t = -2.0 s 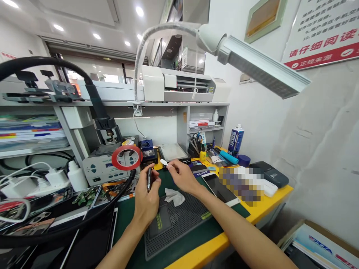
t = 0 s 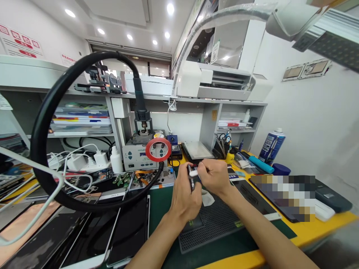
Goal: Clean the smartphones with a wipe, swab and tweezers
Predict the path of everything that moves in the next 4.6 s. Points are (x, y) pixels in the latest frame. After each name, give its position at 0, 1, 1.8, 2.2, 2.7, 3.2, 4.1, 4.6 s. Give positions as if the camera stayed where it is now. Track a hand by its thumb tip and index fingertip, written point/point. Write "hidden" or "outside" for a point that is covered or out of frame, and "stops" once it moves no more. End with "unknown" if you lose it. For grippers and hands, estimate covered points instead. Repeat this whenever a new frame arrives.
white-tipped cleaning swab: (194, 173) (196, 187) (195, 167) (194, 185) (195, 183) (195, 170) stops
right hand: (201, 163)/(208, 176) (201, 171)/(212, 186) (203, 159)/(210, 174) (201, 171)/(212, 186) (201, 168)/(213, 183) (202, 161)/(212, 175) (205, 160)/(215, 174) (205, 161)/(214, 175)

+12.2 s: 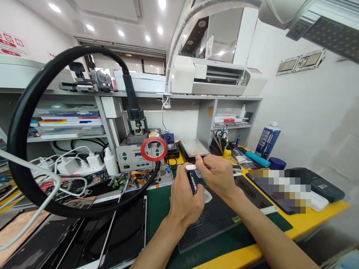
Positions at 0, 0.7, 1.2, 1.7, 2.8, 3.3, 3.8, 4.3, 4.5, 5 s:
black smartphone: (192, 181) (192, 181) (194, 182) (194, 182) (192, 182) (192, 195) (193, 198) (192, 195) (193, 194) (193, 192)
white-tipped cleaning swab: (191, 167) (191, 166) (191, 167) (194, 168) (194, 168) (202, 162) (202, 167) (201, 189) (204, 204) (196, 195)
left hand: (195, 184)/(195, 169) (195, 184)/(196, 172) (196, 184)/(197, 170) (197, 185)/(197, 168) (196, 184)/(195, 168) (199, 198)/(198, 174) (201, 198)/(200, 176) (200, 197)/(198, 174) (201, 198)/(197, 173) (200, 194)/(198, 173)
right hand: (198, 157)/(209, 174) (198, 157)/(209, 174) (198, 158)/(210, 175) (201, 158)/(215, 173) (200, 157)/(215, 172) (208, 152)/(214, 170) (207, 155)/(217, 173) (205, 169)/(220, 188) (204, 179)/(218, 197) (202, 174)/(216, 192)

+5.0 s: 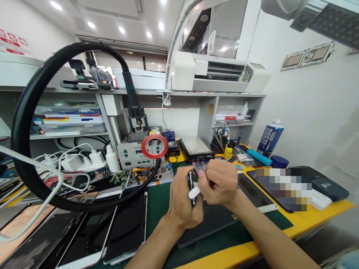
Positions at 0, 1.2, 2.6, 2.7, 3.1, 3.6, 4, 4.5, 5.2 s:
black smartphone: (191, 188) (191, 192) (181, 179) (185, 182) (187, 184) (185, 170) (184, 169) (189, 180) (189, 180)
white wipe: (204, 192) (204, 192) (185, 164) (180, 165) (179, 171) (174, 183) (172, 183) (179, 166) (181, 160)
white-tipped cleaning swab: (195, 192) (199, 169) hidden hidden hidden hidden hidden hidden hidden
left hand: (199, 191)/(197, 170) (196, 192)/(196, 171) (185, 174)/(185, 158) (187, 175)/(191, 162) (192, 177)/(194, 166) (191, 178)/(193, 164) (190, 176)/(186, 155) (191, 175)/(195, 166) (191, 177)/(189, 170)
right hand: (201, 171)/(214, 188) (206, 155)/(218, 174) (189, 158)/(186, 156) (184, 160)/(182, 157) (186, 167)/(179, 161) (181, 182)/(176, 181) (179, 183)/(178, 181) (184, 165)/(184, 164) (189, 157)/(188, 161)

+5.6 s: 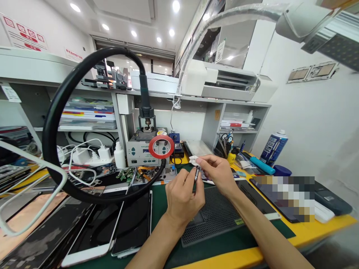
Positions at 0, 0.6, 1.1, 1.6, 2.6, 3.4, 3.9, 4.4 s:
black smartphone: (196, 180) (196, 181) (200, 179) (199, 179) (202, 178) (194, 184) (191, 194) (185, 189)
white wipe: (194, 161) (193, 166) (200, 159) (199, 160) (202, 160) (201, 176) (193, 181) (193, 203)
left hand: (198, 177)/(198, 168) (198, 176)/(199, 179) (202, 177)/(202, 168) (201, 177)/(202, 169) (204, 178)/(205, 169) (182, 159)/(179, 170) (183, 163)/(192, 174) (180, 165)/(187, 179)
right hand: (197, 160)/(196, 162) (197, 165)/(194, 169) (203, 156)/(202, 163) (203, 158)/(200, 163) (204, 156)/(205, 163) (201, 173)/(206, 180) (193, 177)/(198, 178) (193, 202)/(199, 195)

